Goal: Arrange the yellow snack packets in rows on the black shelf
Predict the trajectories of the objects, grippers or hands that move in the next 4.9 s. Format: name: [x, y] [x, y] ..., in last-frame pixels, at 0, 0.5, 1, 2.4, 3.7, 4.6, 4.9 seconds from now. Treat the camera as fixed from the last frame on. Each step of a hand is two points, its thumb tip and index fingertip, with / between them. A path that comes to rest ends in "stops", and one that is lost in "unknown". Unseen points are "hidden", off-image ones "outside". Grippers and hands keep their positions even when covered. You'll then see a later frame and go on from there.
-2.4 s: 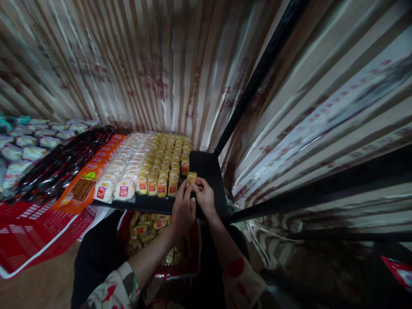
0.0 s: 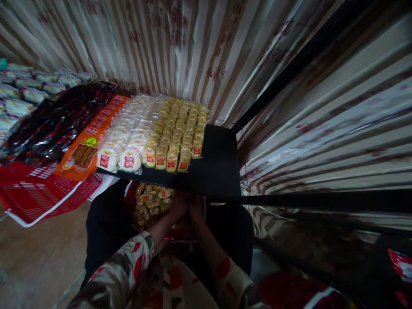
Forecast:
yellow snack packet: hidden hidden [169, 202] [198, 153] [196, 151] stops

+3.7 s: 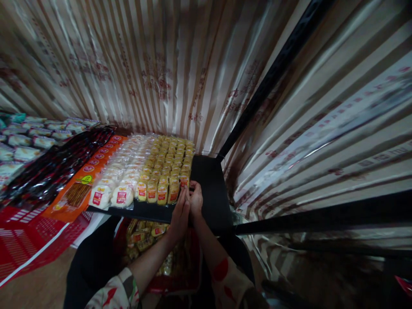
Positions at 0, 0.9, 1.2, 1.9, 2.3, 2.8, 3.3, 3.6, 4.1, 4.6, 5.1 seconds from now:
yellow snack packet: hidden hidden hidden hidden hidden hidden hidden hidden [156, 252] [173, 236] [189, 198]
right hand: [187, 186]/[188, 182] [197, 162]/[191, 160] [197, 157]/[193, 154] [209, 170]/[202, 166] [204, 234]/[198, 227] [160, 265]/[155, 262] [162, 262]/[157, 259] [162, 260]/[156, 256] [162, 264]/[158, 250] [174, 251]/[171, 240] [189, 204]/[190, 200]

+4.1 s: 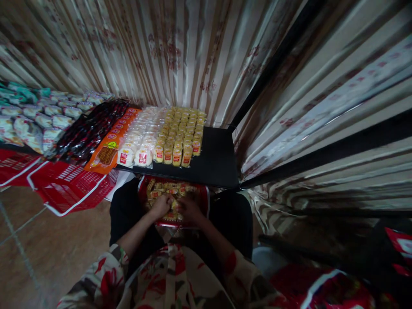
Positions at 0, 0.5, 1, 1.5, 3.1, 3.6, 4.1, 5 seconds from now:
yellow snack packet: [173, 203] [188, 188] [201, 161] [197, 154] stops
yellow snack packet: hidden hidden hidden hidden hidden hidden [174, 205] [199, 169]
left hand: [172, 200]/[174, 202] [187, 190]/[189, 182] [197, 172]/[198, 163] [196, 169]/[197, 160] unknown
right hand: [179, 210]/[175, 201] [189, 197]/[187, 190] [202, 164]/[203, 162] [199, 155]/[202, 149] [178, 212]/[174, 209] [179, 207]/[175, 204] [179, 210]/[174, 199] [200, 174]/[199, 168]

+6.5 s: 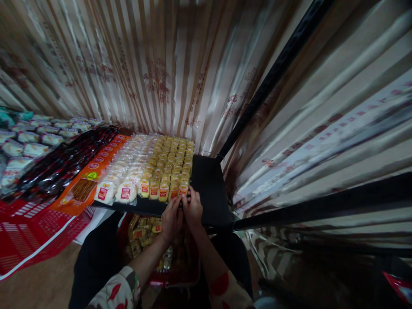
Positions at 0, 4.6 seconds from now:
left hand: [178, 209]/[182, 197] [149, 252]/[147, 237]
right hand: [185, 195]/[188, 187] [173, 252]/[174, 237]

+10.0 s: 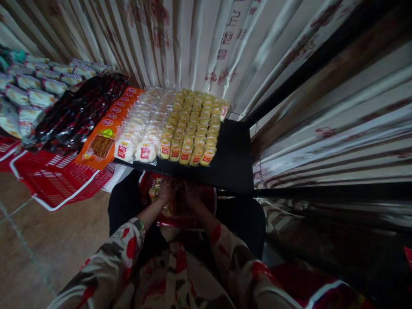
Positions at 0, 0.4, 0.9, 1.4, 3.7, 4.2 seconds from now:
yellow snack packet: hidden hidden [180, 193] [204, 180] [220, 119] [221, 119]
left hand: [172, 188]/[175, 182] [173, 192]/[176, 184] [180, 194]/[182, 189] [206, 185]/[206, 180] [249, 128]/[245, 125] unknown
right hand: [184, 187]/[180, 181] [185, 186]/[182, 186] [189, 192]/[185, 188] [210, 195]/[207, 186] [221, 124]/[218, 120] unknown

